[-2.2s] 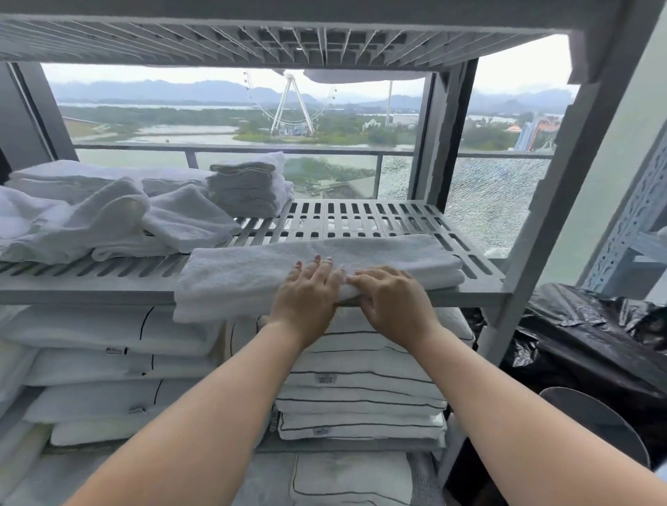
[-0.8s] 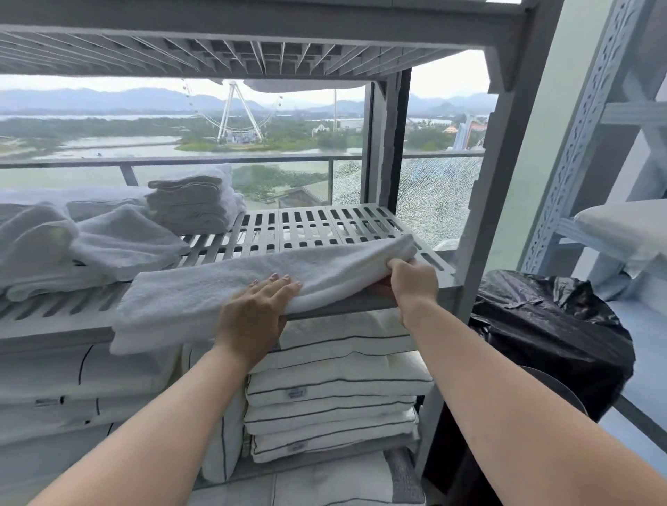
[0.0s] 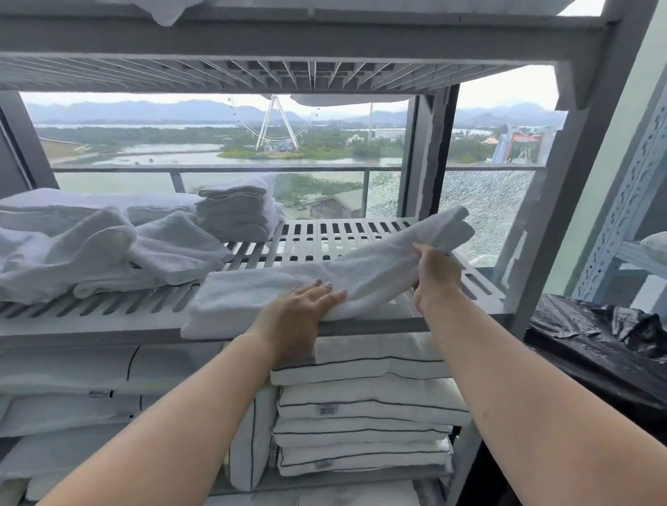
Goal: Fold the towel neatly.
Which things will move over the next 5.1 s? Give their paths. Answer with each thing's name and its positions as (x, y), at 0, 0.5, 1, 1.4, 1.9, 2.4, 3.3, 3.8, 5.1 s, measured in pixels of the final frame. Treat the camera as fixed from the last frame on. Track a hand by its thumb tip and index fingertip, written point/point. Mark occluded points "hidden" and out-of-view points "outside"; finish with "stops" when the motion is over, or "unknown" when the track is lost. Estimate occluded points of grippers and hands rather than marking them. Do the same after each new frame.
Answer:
white terry towel: (323, 284) (338, 285) (331, 290) (326, 287) (278, 289) (264, 282) (264, 295) (274, 298) (273, 285)
left hand: (310, 315)/(344, 286) (338, 281)/(335, 264) (348, 287)/(349, 265) (342, 295)/(339, 274) (249, 291)/(256, 282) (193, 254)/(216, 255) (215, 269)/(227, 261) (258, 277)/(247, 261) (236, 267)/(229, 260)
right hand: (413, 245)/(420, 248) (417, 258)/(423, 256) (400, 251)/(413, 247) (348, 237)/(346, 225) (282, 254)/(264, 223) (244, 293)/(224, 274) (288, 268)/(284, 251) (278, 279)/(287, 256) (292, 275)/(304, 257)

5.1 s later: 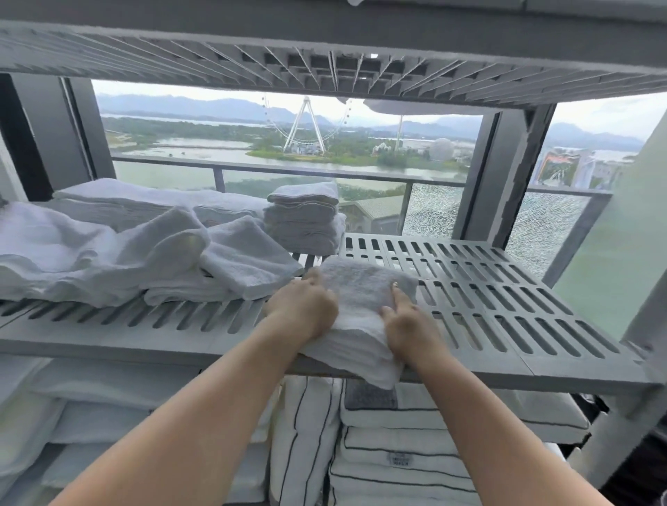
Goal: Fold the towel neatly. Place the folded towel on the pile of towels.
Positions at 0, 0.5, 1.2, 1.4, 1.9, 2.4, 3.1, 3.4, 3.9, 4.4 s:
white terry towel: (360, 313) (354, 306) (358, 251) (355, 216) (315, 181) (302, 154) (310, 170) (307, 181) stops
left hand: (321, 288)/(309, 278) (329, 303)/(329, 272) (336, 251)/(332, 212) (336, 218)/(328, 181) (296, 171)/(284, 153) (282, 148)/(276, 131) (291, 178)/(288, 155) (289, 190)/(286, 176) (298, 199)/(283, 175) (263, 164)/(285, 173)
right hand: (386, 305)/(394, 284) (374, 296)/(403, 284) (383, 251)/(396, 212) (379, 215)/(395, 187) (344, 171)/(346, 149) (327, 148)/(326, 129) (331, 168)/(335, 153) (325, 181)/(332, 176) (328, 180)/(328, 175) (334, 181)/(337, 179)

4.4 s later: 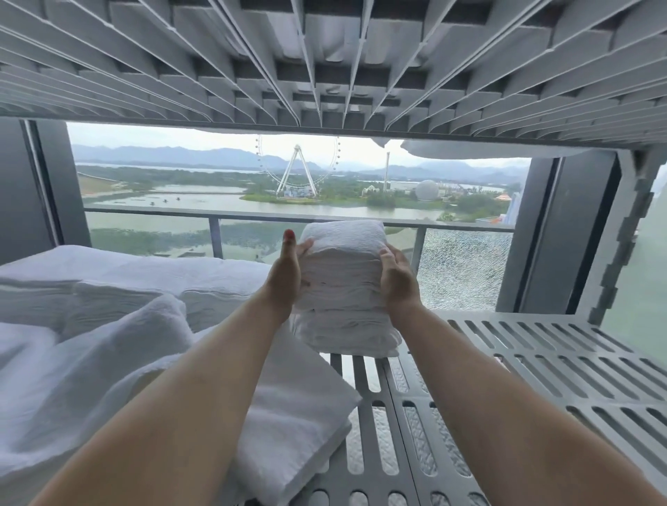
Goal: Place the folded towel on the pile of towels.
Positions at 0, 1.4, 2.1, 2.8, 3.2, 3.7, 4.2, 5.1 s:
white terry towel with label: (295, 409) (271, 411) (369, 473) outside (398, 499) outside outside outside
left hand: (288, 230)/(315, 238) (280, 317)/(265, 308) (380, 391)/(337, 386) (388, 405)/(384, 422) (414, 388)/(374, 412) (429, 417)/(415, 420) (409, 437)/(397, 423) (559, 383)/(531, 381)
right hand: (386, 249)/(385, 244) (307, 370)/(337, 384) (509, 362)/(476, 351) (580, 450)/(556, 413) (641, 429)/(646, 479) (616, 503)/(579, 459) (621, 414)/(607, 434) (622, 411)/(606, 400)

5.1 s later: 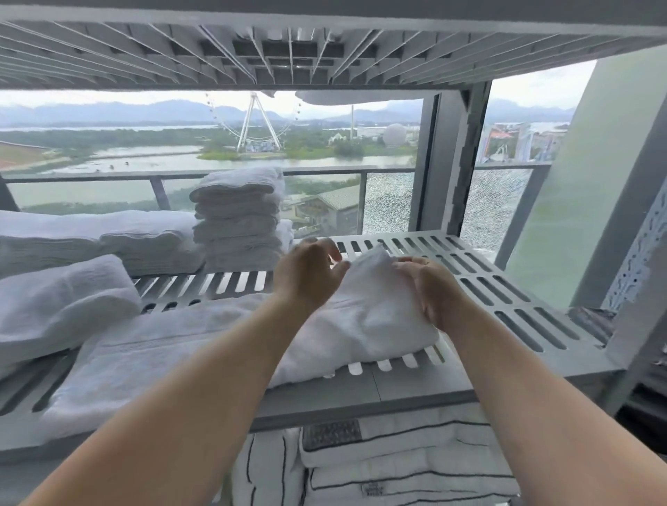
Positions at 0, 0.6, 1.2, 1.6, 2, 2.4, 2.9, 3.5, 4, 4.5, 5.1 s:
white terry towel with label: (255, 339) (249, 345) (261, 331) (255, 334) (267, 333) (264, 336) (271, 337) (280, 336) (270, 336) (269, 345) (261, 343)
left hand: (347, 259)/(336, 261) (390, 277)/(387, 283) (404, 274)/(410, 277) (376, 260)/(371, 233) (386, 249)/(356, 265) (383, 245)/(365, 254) (377, 239)/(361, 247) (376, 226)/(386, 237) (339, 274)/(314, 280) (291, 296)/(288, 298) (273, 293)/(274, 286)
right hand: (394, 274)/(387, 268) (382, 274)/(385, 277) (398, 248)/(394, 249) (390, 245)/(385, 244) (399, 245)/(392, 236) (388, 270)/(392, 280) (406, 293)/(397, 305) (387, 242)/(392, 262) (398, 241)/(401, 255) (394, 282)/(407, 296) (379, 270)/(384, 275)

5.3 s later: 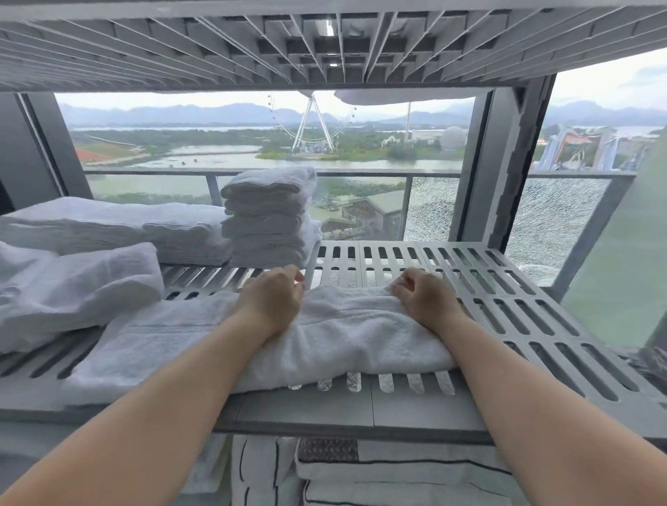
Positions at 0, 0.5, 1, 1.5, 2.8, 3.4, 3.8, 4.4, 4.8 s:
white terry towel with label: (271, 341) (267, 338) (291, 338) (302, 339) (349, 335) (346, 328) (336, 330) (336, 331) (343, 335)
left hand: (300, 281)/(300, 279) (353, 302)/(334, 283) (208, 299)/(208, 293) (218, 289)/(217, 292) (205, 307)/(212, 304) (212, 307)/(210, 307) (206, 313)/(202, 317) (202, 317)/(189, 331) (201, 323)/(221, 305)
right hand: (393, 287)/(400, 289) (402, 285)/(410, 282) (269, 299)/(275, 286) (255, 292)/(266, 291) (254, 288)/(254, 295) (233, 288)/(240, 293) (223, 251)/(224, 258) (217, 293)/(221, 296) (243, 280)/(235, 282)

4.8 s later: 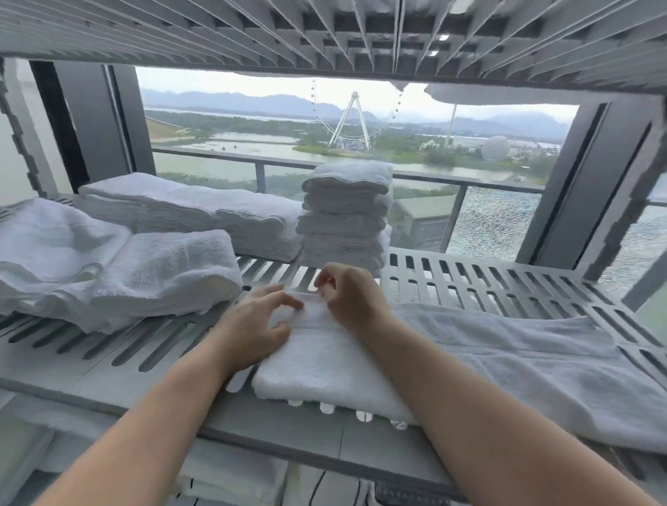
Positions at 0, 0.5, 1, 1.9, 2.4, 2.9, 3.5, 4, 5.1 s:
white terry towel with label: (443, 365) (450, 368) (409, 360) (430, 364) (446, 364) (439, 365) (448, 364) (437, 364) (463, 363)
left hand: (286, 328)/(304, 309) (375, 313)/(389, 305) (496, 347)/(468, 315) (605, 396)/(546, 329) (588, 379)/(537, 326) (591, 381)/(538, 327) (594, 349)/(564, 316) (524, 346)/(488, 310) (462, 362)/(424, 314)
right hand: (329, 285)/(318, 286) (398, 292)/(393, 295) (490, 325)/(495, 316) (575, 325)/(593, 343) (596, 311)/(581, 327) (603, 319)/(578, 326) (608, 312)/(590, 314) (608, 316)/(575, 320) (516, 259)/(517, 249)

